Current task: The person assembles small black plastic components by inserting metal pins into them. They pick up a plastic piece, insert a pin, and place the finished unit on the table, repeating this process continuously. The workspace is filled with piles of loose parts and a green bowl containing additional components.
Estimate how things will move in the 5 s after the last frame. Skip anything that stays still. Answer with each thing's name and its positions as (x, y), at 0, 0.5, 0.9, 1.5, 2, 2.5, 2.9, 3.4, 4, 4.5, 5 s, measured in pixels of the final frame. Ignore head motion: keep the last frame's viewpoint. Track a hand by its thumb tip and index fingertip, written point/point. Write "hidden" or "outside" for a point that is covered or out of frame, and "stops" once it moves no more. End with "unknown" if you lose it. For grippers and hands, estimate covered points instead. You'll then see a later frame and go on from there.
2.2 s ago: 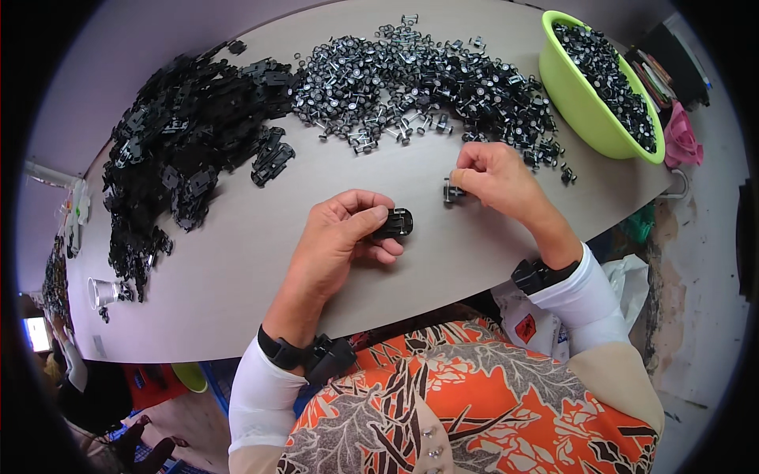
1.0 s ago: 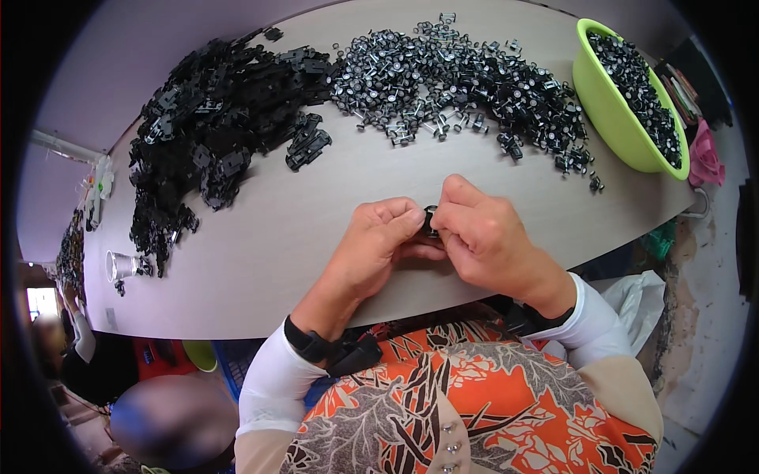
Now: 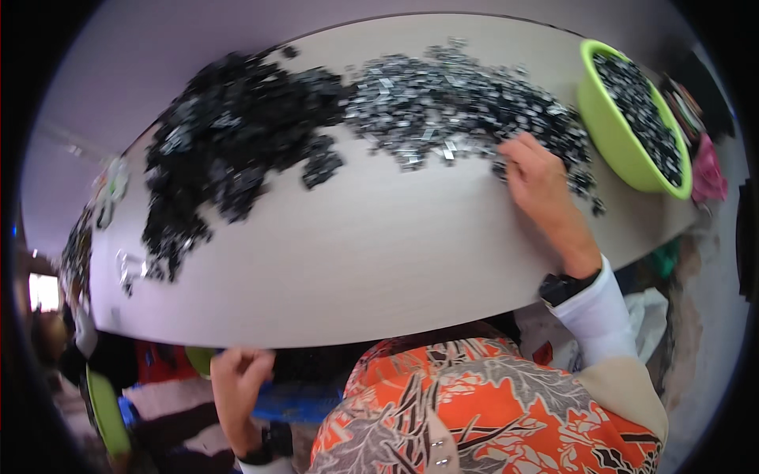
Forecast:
black plastic toy car chassis: (323, 169) (330, 171) (360, 217) (396, 245) (418, 227) (416, 227) (410, 226) (416, 228) (424, 229) stops
black gearbox with wheel axle: (500, 171) (485, 163) (475, 192) (473, 223) (476, 222) (476, 222) (476, 222) (476, 222) (476, 222) (459, 226) (437, 223)
metal axle pin with wheels: hidden hidden hidden hidden (460, 159) (461, 183) (437, 206) (428, 223) (437, 227) (434, 231) hidden
left hand: (267, 358)/(266, 360) (325, 185)/(322, 160) (371, 234)/(368, 209) (390, 237)/(389, 233) (411, 214)/(414, 214) (410, 216)/(413, 216) (404, 213)/(407, 214) (407, 213)/(415, 218) (410, 212)/(420, 215) (416, 210)/(418, 219) (401, 202)/(431, 217)
right hand: (507, 161)/(503, 153) (495, 169)/(490, 156) (474, 199)/(474, 184) (488, 219)/(475, 212) (467, 161)/(463, 157) (472, 200)/(464, 187) (453, 212)/(446, 196) (439, 236)/(413, 200) (464, 227)/(457, 202) (475, 233)/(468, 229) (453, 236)/(444, 227)

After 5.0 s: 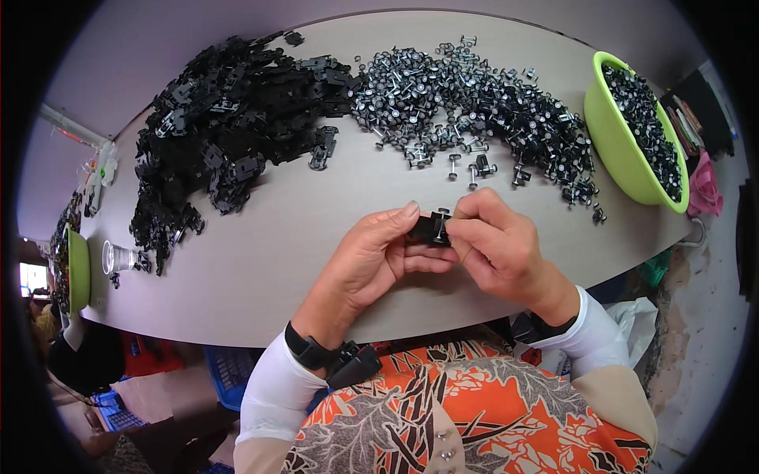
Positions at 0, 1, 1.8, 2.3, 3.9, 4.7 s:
black gearbox with wheel axle: (444, 225) (433, 239) hidden hidden hidden hidden
black plastic toy car chassis: (323, 147) (323, 147) (323, 147) (341, 157) (459, 205) (446, 221)
metal axle pin with wheels: hidden (467, 173) (467, 173) (464, 185) (446, 212) (439, 228)
left hand: (407, 202)/(436, 218) (421, 226)/(423, 253) (266, 370)/(257, 371) (348, 191)/(341, 172) (457, 193)/(455, 197) (438, 196)/(447, 204)
right hand: (458, 239)/(451, 230) (436, 262)/(443, 254) (469, 188)/(468, 173) (463, 198)/(461, 183) (476, 216)/(468, 188) (467, 229)/(468, 214)

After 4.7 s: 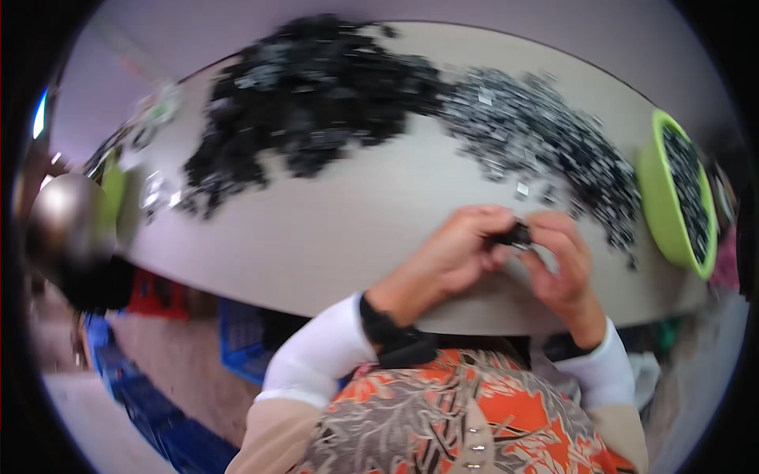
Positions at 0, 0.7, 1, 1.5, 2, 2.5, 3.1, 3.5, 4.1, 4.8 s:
black plastic toy car chassis: (508, 236) (493, 236) (486, 229) (486, 233) (495, 237) (493, 246) (482, 254) (364, 302) hidden hidden
black gearbox with wheel axle: hidden hidden (540, 213) (532, 241) (504, 239) (500, 247) (429, 286) (384, 308) hidden hidden
bunch of black plastic chassis plates: hidden (320, 145) (320, 145) (320, 145) (320, 145) (320, 145) (320, 145) (320, 145) (318, 140) (385, 159)
left hand: (506, 212)/(511, 221) (493, 218)/(493, 223) (478, 199)/(491, 214) (477, 198)/(490, 219) (478, 218)/(500, 234) (484, 221)/(492, 242) (491, 258)/(473, 263) (369, 306)/(350, 298) (346, 168)/(333, 141) (438, 199)/(456, 185)
right hand: (524, 248)/(531, 233) (545, 222)/(545, 209) (548, 214)/(543, 211) (540, 250)/(539, 246) (512, 248)/(510, 242) (507, 256)/(505, 251) (492, 271)/(487, 249) (503, 251)/(499, 228) (527, 212)/(527, 204) (508, 191)/(504, 183)

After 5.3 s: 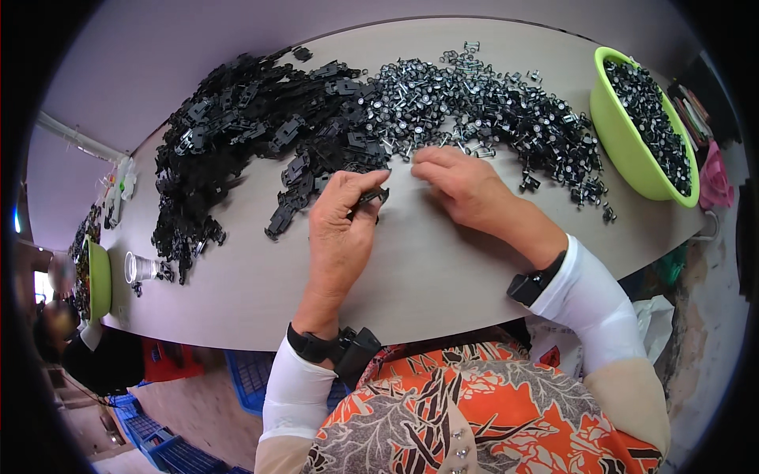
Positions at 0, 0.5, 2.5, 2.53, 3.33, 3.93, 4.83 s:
black plastic toy car chassis: (370, 199) (394, 203) (458, 249) (455, 247) (454, 247) (454, 246) (460, 250)
metal axle pin with wheels: hidden (481, 203) (470, 250) (467, 247) (467, 247) (472, 245) hidden
black gearbox with wheel axle: hidden hidden (530, 181) (530, 181) (508, 216) (523, 212) (471, 246)
left hand: (371, 203)/(386, 177) (403, 214)/(401, 200) (451, 230)/(456, 237) (451, 229)/(456, 235) (451, 232)/(456, 233) (445, 220)/(458, 231) (451, 231)/(457, 246)
right hand: (443, 185)/(423, 172) (492, 214)/(478, 192) (493, 244)/(486, 219) (502, 236)/(495, 210) (511, 220)/(517, 223) (530, 215)/(524, 204) (482, 253)/(479, 254)

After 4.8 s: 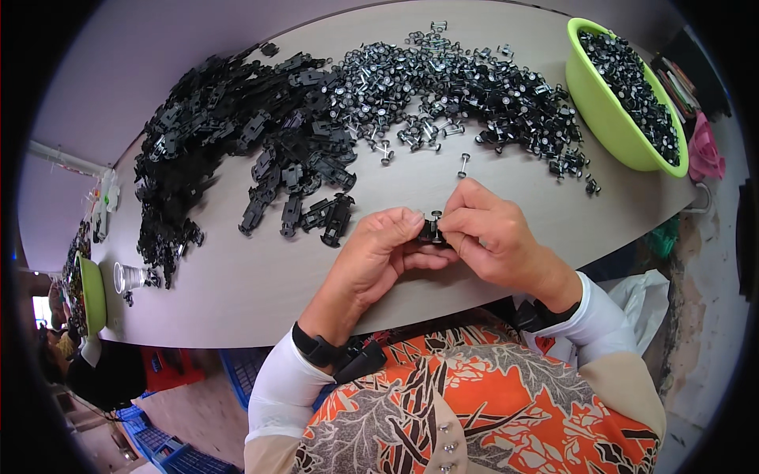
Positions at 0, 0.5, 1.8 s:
black plastic toy car chassis: (431, 231) (430, 252) hidden
black gearbox with wheel axle: (439, 226) (433, 250) hidden
black plastic toy car chassis: (338, 219) (338, 219) (354, 211)
left hand: (419, 212)/(428, 228) (419, 238)/(419, 254) (345, 227)/(346, 199)
right hand: (455, 233)/(450, 234) (437, 252)/(429, 245) (463, 176)/(463, 160)

